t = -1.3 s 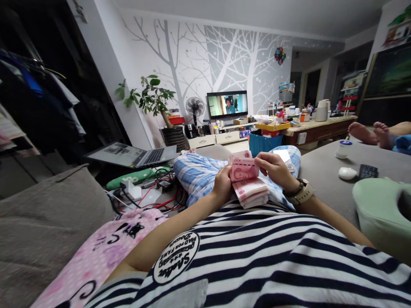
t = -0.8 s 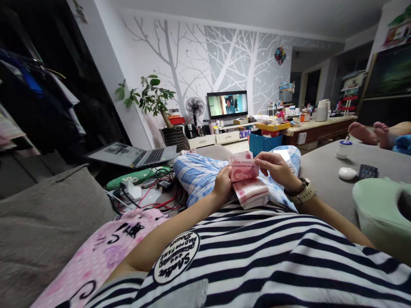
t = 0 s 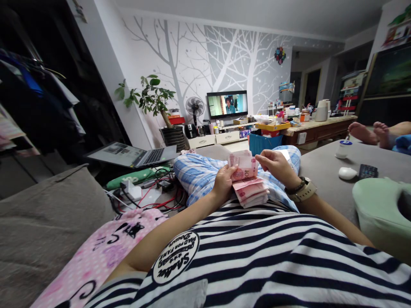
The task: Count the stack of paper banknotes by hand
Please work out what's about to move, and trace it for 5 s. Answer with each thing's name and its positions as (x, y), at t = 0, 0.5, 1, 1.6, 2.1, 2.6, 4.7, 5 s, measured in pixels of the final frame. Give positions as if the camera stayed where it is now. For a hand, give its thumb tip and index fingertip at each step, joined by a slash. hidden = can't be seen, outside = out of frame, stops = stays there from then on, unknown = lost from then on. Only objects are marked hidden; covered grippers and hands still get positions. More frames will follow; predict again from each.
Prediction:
right hand: (251, 155)/(263, 167) (249, 157)/(257, 168) (250, 161)/(257, 170) (250, 161)/(257, 170) (249, 162)/(255, 170) (250, 163)/(258, 175) (249, 167)/(257, 176) (248, 168)/(255, 177)

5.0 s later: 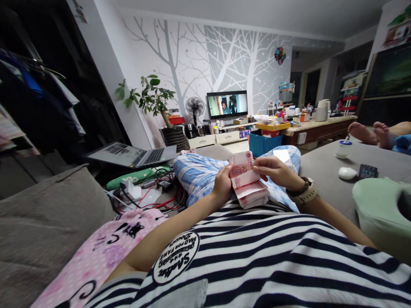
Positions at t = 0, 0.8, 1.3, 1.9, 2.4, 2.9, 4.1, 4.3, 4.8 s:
stack of paper banknotes: (247, 181) (247, 179) (247, 180) (248, 180) (248, 180) (248, 180) (245, 183) (239, 174) (248, 152)
left hand: (235, 157)/(236, 167) (235, 159)/(236, 166) (239, 158)/(235, 166) (240, 161)/(234, 168) (239, 159)/(233, 166) (239, 159)/(235, 167) (226, 161)/(238, 160) (227, 160)/(239, 159) (237, 163)/(238, 159)
right hand: (248, 168)/(255, 177) (249, 168)/(259, 178) (249, 158)/(259, 167) (247, 157)/(256, 168) (246, 159)/(257, 169) (249, 154)/(257, 165) unknown

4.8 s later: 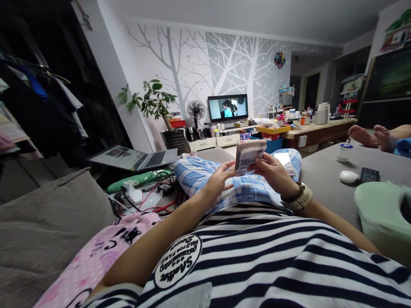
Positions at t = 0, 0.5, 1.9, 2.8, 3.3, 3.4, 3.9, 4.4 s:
stack of paper banknotes: (249, 157) (251, 159) (247, 171) (245, 173) (249, 168) (251, 168) (250, 172) (247, 158)
left hand: (238, 168)/(239, 164) (242, 178)/(233, 163) (246, 173)/(252, 172) (259, 183)/(255, 180) (251, 175)/(251, 173) (250, 181)/(250, 177) (254, 184)/(249, 178) (236, 170)/(233, 167)
right hand: (250, 159)/(248, 160) (251, 164)/(249, 164) (249, 160)/(244, 160) (243, 160)/(245, 164) (245, 169)/(241, 169) (248, 162)/(243, 165) (246, 173)/(240, 164) (247, 167)/(246, 166)

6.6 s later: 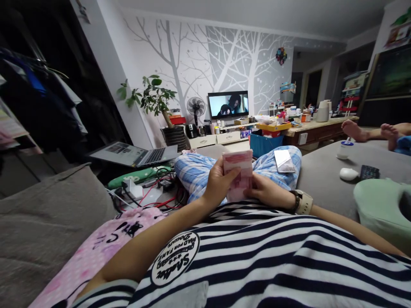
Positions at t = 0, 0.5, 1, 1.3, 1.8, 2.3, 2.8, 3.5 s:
stack of paper banknotes: (238, 175) (238, 170) (237, 175) (238, 174) (249, 174) (246, 171) (244, 163) (246, 162)
left hand: (244, 166)/(233, 159) (241, 159)/(230, 154) (243, 167)/(235, 163) (244, 169)/(237, 165) (237, 165)/(236, 159) (241, 160)/(240, 163) (245, 162)/(240, 164) (247, 161)/(242, 161)
right hand: (243, 193)/(232, 178) (236, 190)/(233, 182) (243, 192)/(234, 185) (239, 193)/(234, 187) (251, 160)/(247, 161) (247, 158)/(243, 157) (243, 164)/(244, 162) (244, 166)/(248, 164)

